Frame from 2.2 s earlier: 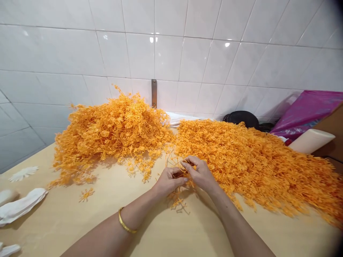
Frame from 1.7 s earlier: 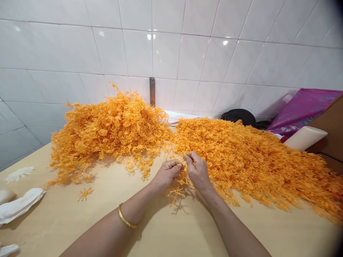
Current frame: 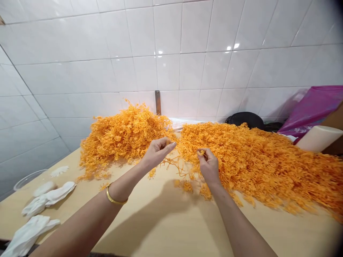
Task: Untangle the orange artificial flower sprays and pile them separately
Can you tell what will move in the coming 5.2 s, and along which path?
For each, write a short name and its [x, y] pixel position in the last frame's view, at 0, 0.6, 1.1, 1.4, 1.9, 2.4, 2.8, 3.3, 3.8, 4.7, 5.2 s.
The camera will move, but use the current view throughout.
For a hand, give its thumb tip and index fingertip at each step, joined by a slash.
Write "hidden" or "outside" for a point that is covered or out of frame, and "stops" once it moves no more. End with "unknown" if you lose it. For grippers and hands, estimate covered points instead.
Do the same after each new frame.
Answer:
orange artificial flower spray: [174, 164] [171, 155] [161, 157] [165, 160] [171, 166] [177, 175] [167, 170] [173, 172] [179, 174] [185, 183] [186, 181]
left hand: [176, 147]/[174, 152] [168, 152]/[166, 155] [165, 154]/[162, 153] unknown
right hand: [198, 155]/[196, 154] [195, 153]/[195, 146] [188, 162]/[188, 164] [193, 153]/[194, 146] [185, 148]/[189, 152] [187, 180]/[185, 176] [188, 189]/[186, 178] [189, 187]/[187, 184] [201, 186]/[194, 185] [195, 188]/[189, 189] [191, 183]/[190, 184]

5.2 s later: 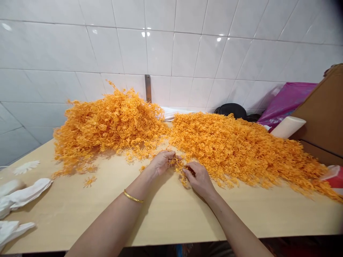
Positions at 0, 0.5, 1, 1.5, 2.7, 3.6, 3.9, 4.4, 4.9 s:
left hand: [176, 153]/[176, 156] [181, 160]/[178, 161] [176, 155]/[173, 156] [180, 157]/[182, 161] [179, 150]/[177, 161] [181, 151]/[180, 162] [177, 148]/[176, 158] stops
right hand: [185, 169]/[184, 171] [187, 169]/[185, 167] [193, 164]/[188, 164] [188, 166]/[185, 158] [191, 190]/[185, 190] [183, 173]/[186, 177] [191, 185]/[195, 191] [187, 160]/[186, 156] unknown

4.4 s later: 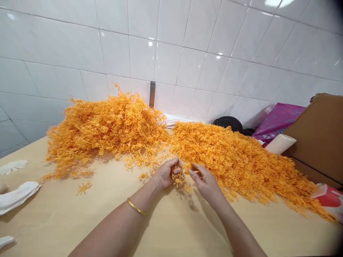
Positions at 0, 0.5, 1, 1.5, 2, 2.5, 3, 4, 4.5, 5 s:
orange artificial flower spray: [180, 178] [182, 177] [177, 168] [179, 167] [171, 160] [177, 159] [174, 157] [171, 163] stops
flat pile of orange flowers: [228, 159] [228, 159] [228, 157] [227, 152] [226, 155] stops
left hand: [178, 157]/[180, 166] [180, 158]/[181, 167] [176, 155]/[178, 161] [177, 157]/[180, 161] [168, 151]/[176, 151] [172, 151]/[180, 150] [166, 150]/[173, 149] [166, 153]/[169, 158] [167, 152]/[172, 158] [163, 153]/[170, 157]

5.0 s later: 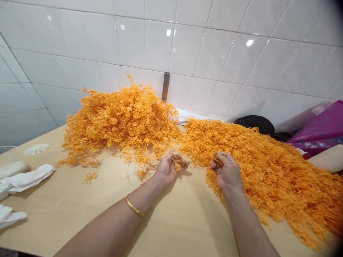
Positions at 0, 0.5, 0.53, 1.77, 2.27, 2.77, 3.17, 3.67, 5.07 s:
orange artificial flower spray: [177, 163] [182, 164] [181, 164] [175, 162] [183, 165] [182, 168] [190, 163] [185, 176] [175, 191]
left hand: [171, 151]/[178, 157] [178, 152]/[186, 156] [179, 153]/[187, 157] [174, 151]/[178, 160] [193, 163]/[193, 176] [195, 169]/[194, 171] [182, 151]/[193, 160] [183, 158]/[186, 154] [175, 152]/[179, 153]
right hand: [218, 153]/[221, 157] [190, 160]/[191, 166] [186, 162]/[189, 167] [172, 210]/[185, 229] [235, 155]/[233, 155] [186, 149]/[187, 153] [216, 136]/[222, 149] [189, 194]/[191, 194] [197, 200]/[194, 178]

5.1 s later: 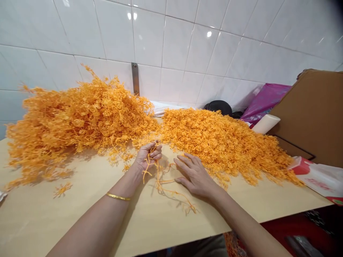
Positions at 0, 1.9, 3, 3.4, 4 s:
left hand: [155, 143]/[158, 142] [169, 158]/[168, 155] [174, 159]/[171, 161] [173, 155]/[170, 159] [162, 148]/[165, 143]
right hand: [179, 178]/[175, 161] [225, 186]/[225, 183] [181, 140]/[184, 148] [195, 141]/[194, 139] [157, 178]/[167, 155]

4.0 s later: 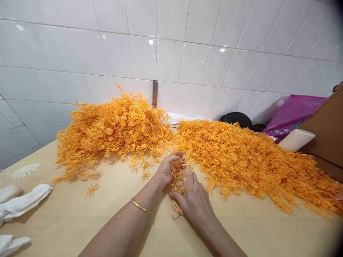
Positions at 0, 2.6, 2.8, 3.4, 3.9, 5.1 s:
tangled heap of orange flower sprays: [115, 132] [115, 132] [127, 127] [133, 127] [127, 130] [121, 129]
left hand: [179, 159]/[182, 155] [139, 145]/[137, 148] [139, 124]/[138, 130] [131, 91]/[134, 91] [147, 150]/[146, 153] [138, 140]/[142, 136]
right hand: [174, 190]/[184, 166] [168, 164]/[166, 168] [168, 163]/[167, 168] [168, 162]/[167, 167] [169, 161]/[167, 167] [154, 147]/[157, 154]

